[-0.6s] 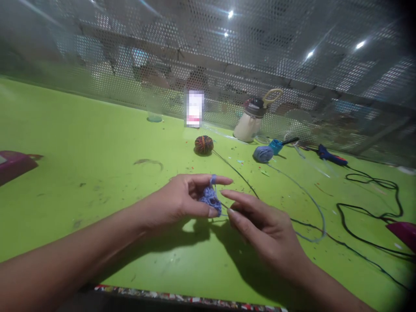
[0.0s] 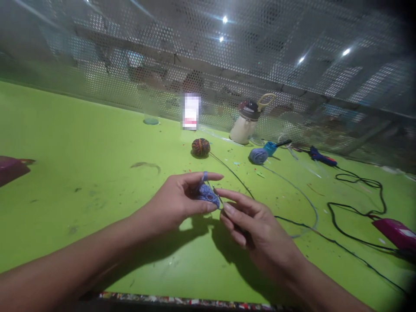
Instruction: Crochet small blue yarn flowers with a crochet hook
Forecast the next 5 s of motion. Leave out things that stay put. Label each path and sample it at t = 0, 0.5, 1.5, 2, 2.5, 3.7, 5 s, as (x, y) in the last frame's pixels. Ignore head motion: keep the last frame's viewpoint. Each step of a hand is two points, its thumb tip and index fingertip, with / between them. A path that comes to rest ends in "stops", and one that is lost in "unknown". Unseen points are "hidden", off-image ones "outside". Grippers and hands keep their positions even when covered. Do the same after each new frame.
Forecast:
small blue crocheted yarn flower: (209, 195) (208, 197) (208, 206) (202, 200) (203, 198) (210, 202) (207, 191)
green-handled crochet hook: (223, 205) (221, 204) (219, 206) (226, 199) (237, 192) (249, 201) (223, 193)
left hand: (224, 208)/(223, 178) (221, 207)/(223, 172) (221, 202)/(221, 191) (212, 191)/(215, 178) (211, 189)/(215, 170) (216, 190)/(220, 168) (215, 188)/(218, 170)
right hand: (222, 205)/(213, 191) (222, 206)/(211, 194) (216, 205)/(220, 210) (235, 207)/(229, 205) (209, 194)/(208, 197) (218, 208)/(218, 209) (219, 198)/(209, 185)

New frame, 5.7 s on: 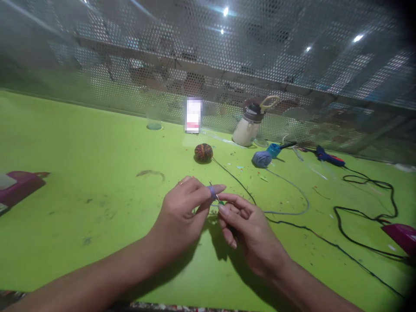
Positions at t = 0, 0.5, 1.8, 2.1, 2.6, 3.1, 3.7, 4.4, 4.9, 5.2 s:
small blue crocheted yarn flower: (209, 206) (208, 209) (207, 216) (206, 219) (208, 221) (204, 210) (213, 205) (205, 202) (204, 210) (209, 207)
green-handled crochet hook: (222, 204) (227, 212) (246, 221) (246, 221) (245, 223) (228, 216) (231, 209) (243, 215) (227, 213) (224, 205)
left hand: (211, 199)/(226, 188) (217, 211)/(222, 195) (214, 214)/(224, 200) (214, 217)/(226, 200) (212, 218)/(212, 219) (215, 212)/(213, 164) (220, 206)/(208, 167) (212, 198)/(213, 169) (212, 212)/(225, 175) (214, 207)/(231, 181)
right hand: (218, 205)/(215, 200) (222, 217)/(220, 211) (238, 221)/(229, 214) (237, 221)/(228, 216) (236, 229)/(227, 225) (221, 222)/(217, 220) (225, 213)/(221, 209) (235, 217)/(229, 210) (221, 219)/(218, 215) (224, 209)/(222, 209)

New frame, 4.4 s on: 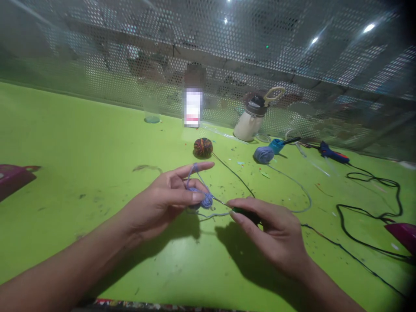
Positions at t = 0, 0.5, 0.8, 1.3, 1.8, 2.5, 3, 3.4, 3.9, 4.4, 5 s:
small blue crocheted yarn flower: (203, 199) (203, 208) (207, 204) (207, 205) (206, 209) (209, 208) (207, 212) (210, 207) (205, 217) (211, 206) (210, 206)
green-handled crochet hook: (243, 213) (227, 211) (224, 202) (242, 210) (234, 211) (226, 203) (244, 211) (242, 214) (224, 213) (231, 199) (231, 204)
left hand: (210, 195)/(212, 164) (211, 209)/(225, 171) (212, 205)/(232, 177) (214, 201)/(217, 162) (213, 206)/(228, 186) (216, 207)/(238, 192) (213, 209)/(223, 179) (211, 208)/(205, 214) (212, 218)/(224, 163) (219, 205)/(209, 154) (213, 204)/(214, 171)
right hand: (234, 216)/(229, 208) (220, 217)/(217, 213) (224, 207)/(221, 206) (234, 212)/(229, 205) (229, 217)/(224, 211) (226, 210)/(222, 209) (237, 214)/(231, 207) (235, 223)/(234, 215) (223, 216)/(213, 204) (231, 205)/(225, 192) (234, 208)/(222, 200)

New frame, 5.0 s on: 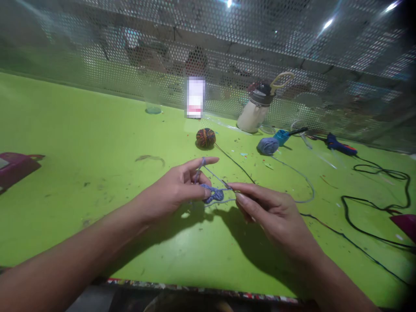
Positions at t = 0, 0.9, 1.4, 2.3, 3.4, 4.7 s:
green-handled crochet hook: (235, 192) (226, 198) stops
left hand: (216, 192)/(217, 160) (218, 193)/(222, 163) (218, 194)/(222, 163) (219, 194)/(222, 164) (222, 199)/(224, 164) (219, 196)/(225, 164)
right hand: (237, 197)/(225, 188) (248, 209)/(223, 198) (245, 207)/(224, 196) (248, 207)/(226, 197) (251, 211)/(226, 204) (248, 215)/(225, 198)

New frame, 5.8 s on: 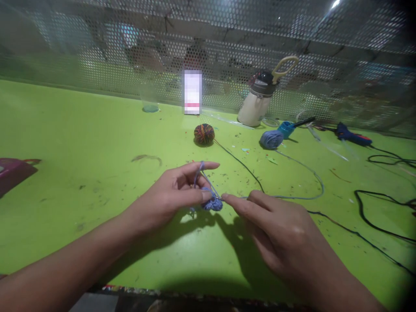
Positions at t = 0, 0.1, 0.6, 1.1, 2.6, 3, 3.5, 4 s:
small blue crocheted yarn flower: (212, 202) (212, 201) (210, 199) (211, 198) (212, 199) (213, 196) (212, 189) (213, 188)
green-handled crochet hook: (220, 198) (220, 198) (221, 199) (224, 197) (223, 198) (222, 195) (223, 189) (223, 188)
left hand: (217, 193)/(219, 166) (221, 195)/(218, 165) (217, 192)/(218, 167) (219, 191)/(218, 166) (218, 193)/(216, 164) (219, 193)/(215, 164) (220, 188)/(211, 152) (218, 188)/(208, 154)
right hand: (246, 216)/(221, 199) (245, 217)/(221, 198) (245, 217)/(222, 200) (248, 215)/(226, 195) (247, 216)/(225, 197) (246, 210)/(225, 194) (223, 195)/(216, 195) (223, 195)/(219, 196)

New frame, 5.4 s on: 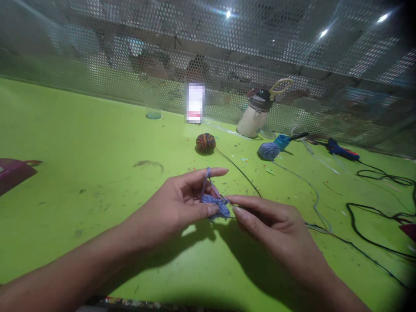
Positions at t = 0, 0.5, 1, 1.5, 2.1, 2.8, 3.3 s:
green-handled crochet hook: (233, 205) (249, 218) (230, 206) (233, 209) (228, 208) (227, 208) (223, 209)
left hand: (226, 206)/(228, 170) (226, 209)/(229, 176) (226, 211)/(228, 179) (225, 205)/(227, 181) (226, 206)/(229, 182) (220, 197)/(222, 188) (222, 209)/(223, 192)
right hand: (233, 211)/(222, 199) (238, 214)/(221, 202) (230, 210)/(222, 198) (233, 215)/(222, 202) (228, 214)/(218, 203) (225, 210)/(216, 200) (224, 216)/(213, 207)

